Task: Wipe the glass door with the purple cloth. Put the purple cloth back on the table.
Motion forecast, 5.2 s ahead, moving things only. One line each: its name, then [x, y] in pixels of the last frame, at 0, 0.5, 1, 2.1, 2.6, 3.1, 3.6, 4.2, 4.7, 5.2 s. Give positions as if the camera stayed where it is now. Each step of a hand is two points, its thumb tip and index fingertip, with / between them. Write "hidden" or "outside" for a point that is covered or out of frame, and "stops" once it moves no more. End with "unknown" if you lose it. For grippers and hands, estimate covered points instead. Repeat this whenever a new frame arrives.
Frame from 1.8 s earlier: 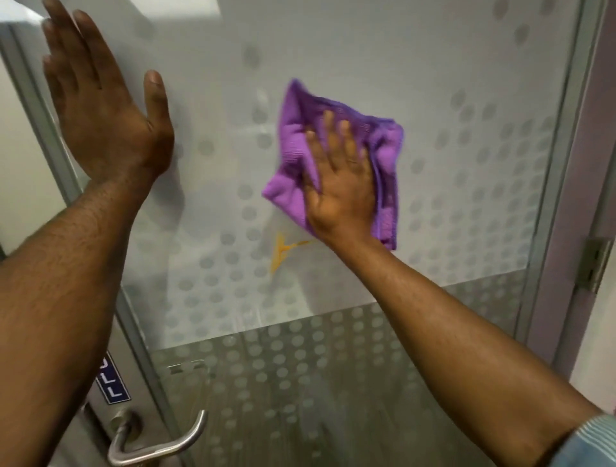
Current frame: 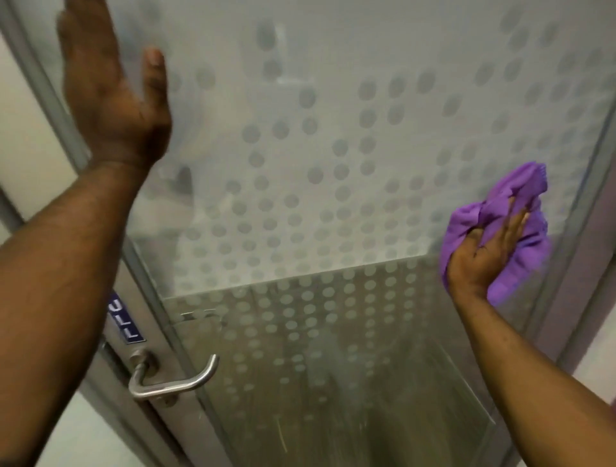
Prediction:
purple cloth: hidden [297, 246] [192, 268] [419, 216] [417, 254] [403, 380] [401, 362] [274, 464] outside hidden

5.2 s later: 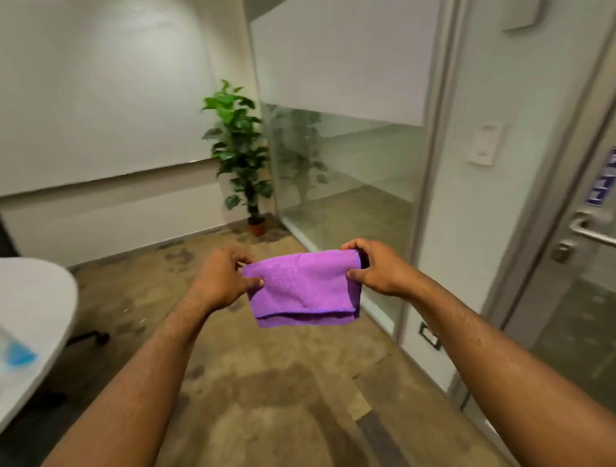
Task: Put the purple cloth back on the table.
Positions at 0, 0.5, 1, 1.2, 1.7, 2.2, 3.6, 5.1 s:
purple cloth: [304, 287] [95, 325] outside outside outside outside outside outside
spray bottle with blue nozzle: [12, 349] [12, 349] [12, 349] [12, 349] [12, 349] [12, 349] outside outside
left hand: [261, 286]/[258, 273] [12, 330]/[15, 338] outside outside outside outside outside outside
right hand: [352, 276]/[342, 258] [135, 285]/[140, 288] outside/[12, 325] outside outside outside outside outside

